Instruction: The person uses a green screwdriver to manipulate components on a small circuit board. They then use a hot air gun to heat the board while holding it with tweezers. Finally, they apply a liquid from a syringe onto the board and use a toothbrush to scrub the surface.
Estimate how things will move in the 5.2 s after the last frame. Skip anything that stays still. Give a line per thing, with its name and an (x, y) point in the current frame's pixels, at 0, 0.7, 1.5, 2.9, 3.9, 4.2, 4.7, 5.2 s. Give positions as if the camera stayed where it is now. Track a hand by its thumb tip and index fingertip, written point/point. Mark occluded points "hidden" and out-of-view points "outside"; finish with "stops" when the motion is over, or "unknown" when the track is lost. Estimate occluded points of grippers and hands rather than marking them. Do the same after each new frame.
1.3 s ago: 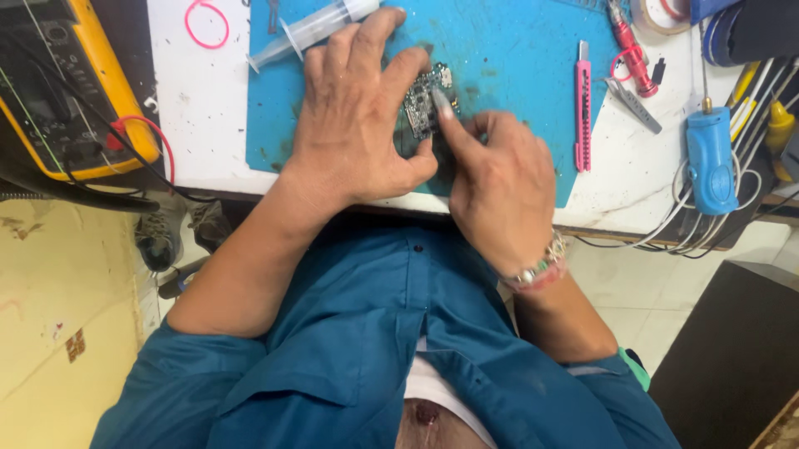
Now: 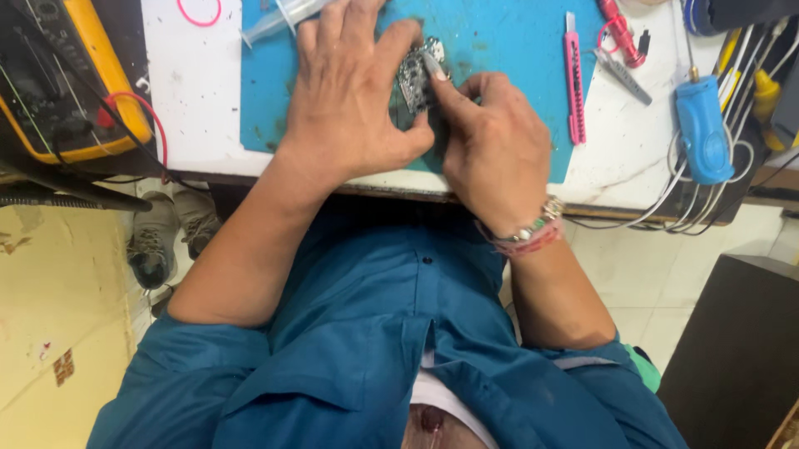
small green circuit board: (419, 77) (412, 73) (417, 50) (423, 65) (447, 42) stops
white toothbrush: (434, 69) (431, 85) (433, 37) (446, 44) (691, 77) stops
clear plastic syringe: (287, 14) (287, 14) (287, 14) (287, 14) (287, 14) outside outside (354, 26)
curved metal tweezers: (623, 76) (623, 76) (623, 76) (623, 76) (637, 63) (630, 66) (638, 69) (597, 85)
pink utility knife: (574, 82) (574, 82) (574, 82) (574, 82) (574, 82) (574, 82) (574, 82) (579, 60)
left hand: (418, 116)/(407, 33) (410, 111)/(398, 38) (425, 112)/(413, 9) (420, 116)/(416, 26) (412, 82)/outside (334, 31)/outside outside (369, 40)/outside
right hand: (463, 123)/(436, 83) (453, 118)/(429, 78) (456, 112)/(438, 67) (466, 123)/(446, 71) (637, 94)/(662, 57) (640, 102)/(653, 74) (650, 99)/(653, 89) (626, 70)/(649, 61)

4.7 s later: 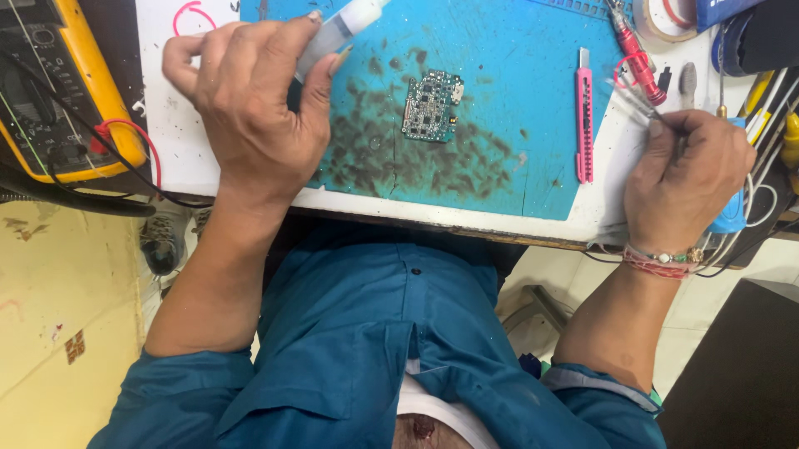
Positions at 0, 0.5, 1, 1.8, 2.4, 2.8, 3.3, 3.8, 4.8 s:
clear plastic syringe: (325, 41) (350, 78) (368, 95) (376, 99) (376, 97) (377, 97) (378, 98) (317, 36) (308, 42)
curved metal tweezers: (652, 115) (598, 145) (531, 130) (529, 105) (506, 126) (507, 129) (508, 129) (541, 138) (511, 149)
left hand: (329, 58)/(312, 25) (362, 98)/(337, 57) (374, 113)/(358, 75) (376, 116)/(366, 79) (373, 112)/(366, 78) (372, 113)/(364, 76) (372, 114)/(367, 78) (327, 67)/(310, 16) (412, 157)/(407, 124)
right hand: (663, 145)/(667, 136) (630, 130)/(654, 124) (520, 125)/(524, 99) (527, 99)/(521, 79) (501, 124)/(504, 105) (503, 127)/(500, 108) (506, 124)/(504, 106) (526, 138)/(536, 121) (498, 145)/(506, 135)

